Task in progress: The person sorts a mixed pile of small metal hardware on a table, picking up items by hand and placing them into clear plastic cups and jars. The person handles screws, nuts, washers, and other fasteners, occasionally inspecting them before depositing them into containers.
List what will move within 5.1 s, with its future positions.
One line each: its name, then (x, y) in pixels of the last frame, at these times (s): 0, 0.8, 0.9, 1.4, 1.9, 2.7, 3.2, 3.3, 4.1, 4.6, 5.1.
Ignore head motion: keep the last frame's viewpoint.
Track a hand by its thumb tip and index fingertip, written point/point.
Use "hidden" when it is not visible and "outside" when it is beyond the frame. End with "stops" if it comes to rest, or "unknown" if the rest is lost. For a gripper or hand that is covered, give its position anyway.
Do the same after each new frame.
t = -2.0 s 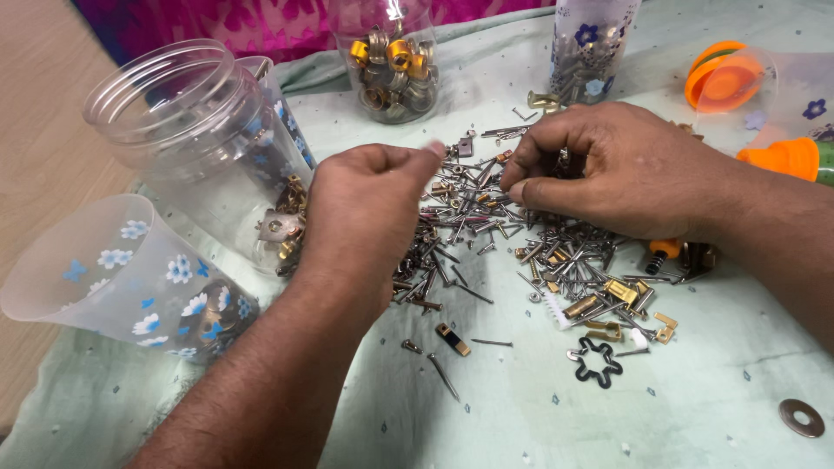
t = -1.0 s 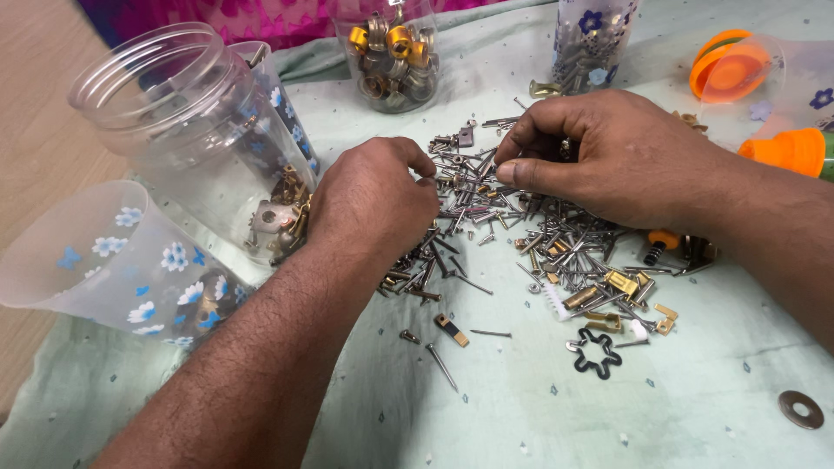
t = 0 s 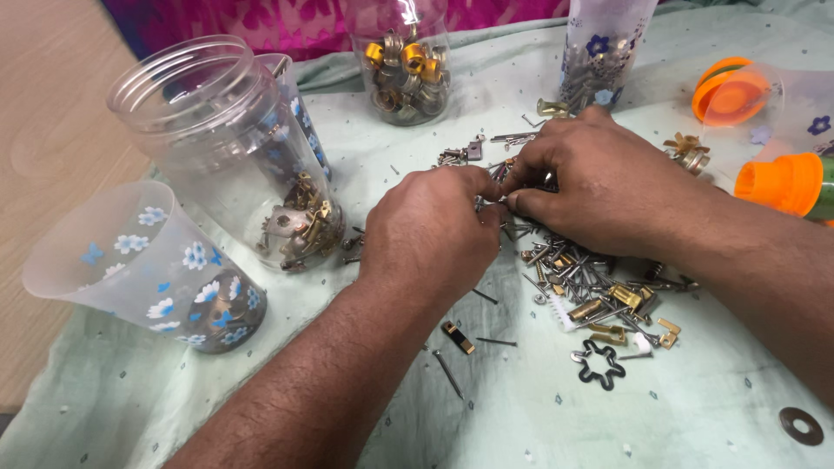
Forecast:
handful of small brass fittings: hidden hidden hidden hidden (420, 222) (416, 243) (419, 246) (419, 246) (410, 222) (402, 235) hidden
left hand: (495, 219)/(490, 201) (494, 196)/(479, 187) (477, 159)/(469, 172) (409, 156)/(445, 174) (387, 153)/(426, 177) (451, 236)/(432, 231) (463, 237)/(442, 235) (464, 235)/(443, 237) (443, 199)/(431, 210) (347, 167)/(404, 196) (409, 185)/(400, 269)
right hand: (515, 208)/(513, 185) (505, 180)/(518, 164) (501, 169)/(514, 154) (504, 159)/(503, 139) (507, 140)/(501, 116) (526, 184)/(520, 161) (527, 204)/(531, 187) (528, 212)/(534, 192) (482, 175)/(481, 148) (460, 170)/(444, 123) (485, 215)/(487, 200)

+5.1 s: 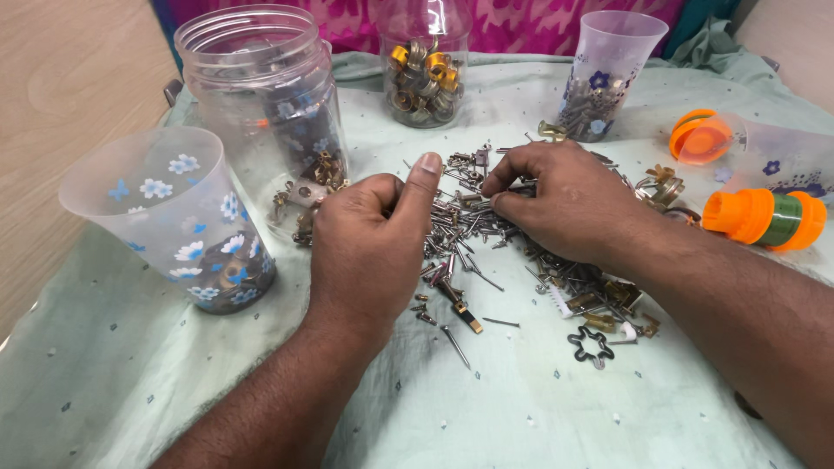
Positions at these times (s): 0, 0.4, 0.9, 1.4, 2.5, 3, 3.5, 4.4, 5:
left hand: (429, 165)/(412, 241) (435, 175)/(415, 245) (411, 160)/(420, 223) (414, 230)/(405, 231) (447, 222)/(418, 233) (456, 209)/(437, 217) (349, 137)/(402, 192) (368, 204)/(370, 212) (360, 291)/(349, 290)
right hand: (485, 208)/(486, 197) (482, 218)/(472, 197) (472, 214)/(470, 207) (488, 162)/(494, 160) (460, 203)/(455, 189) (461, 194)/(458, 197) (478, 153)/(467, 129) (420, 250)/(432, 244) (434, 203)/(424, 192)

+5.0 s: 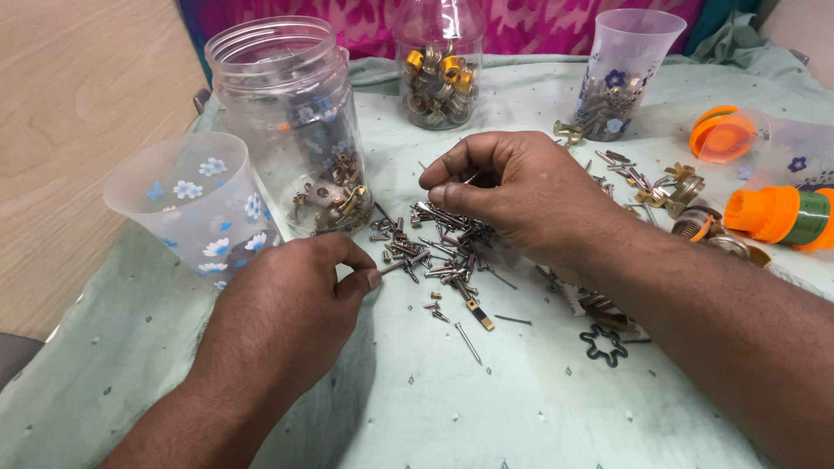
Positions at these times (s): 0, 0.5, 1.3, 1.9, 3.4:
small brass nut: (435, 296) (435, 296) (458, 296) (475, 296) hidden
left hand: (370, 284)/(360, 283) (356, 213)/(371, 239) (454, 296)/(449, 270) (421, 260)/(393, 249) (605, 321)/(581, 301)
right hand: (440, 197)/(431, 187) (443, 179)/(440, 164) (467, 212)/(480, 236) (489, 309)/(484, 295) (631, 324)/(634, 289)

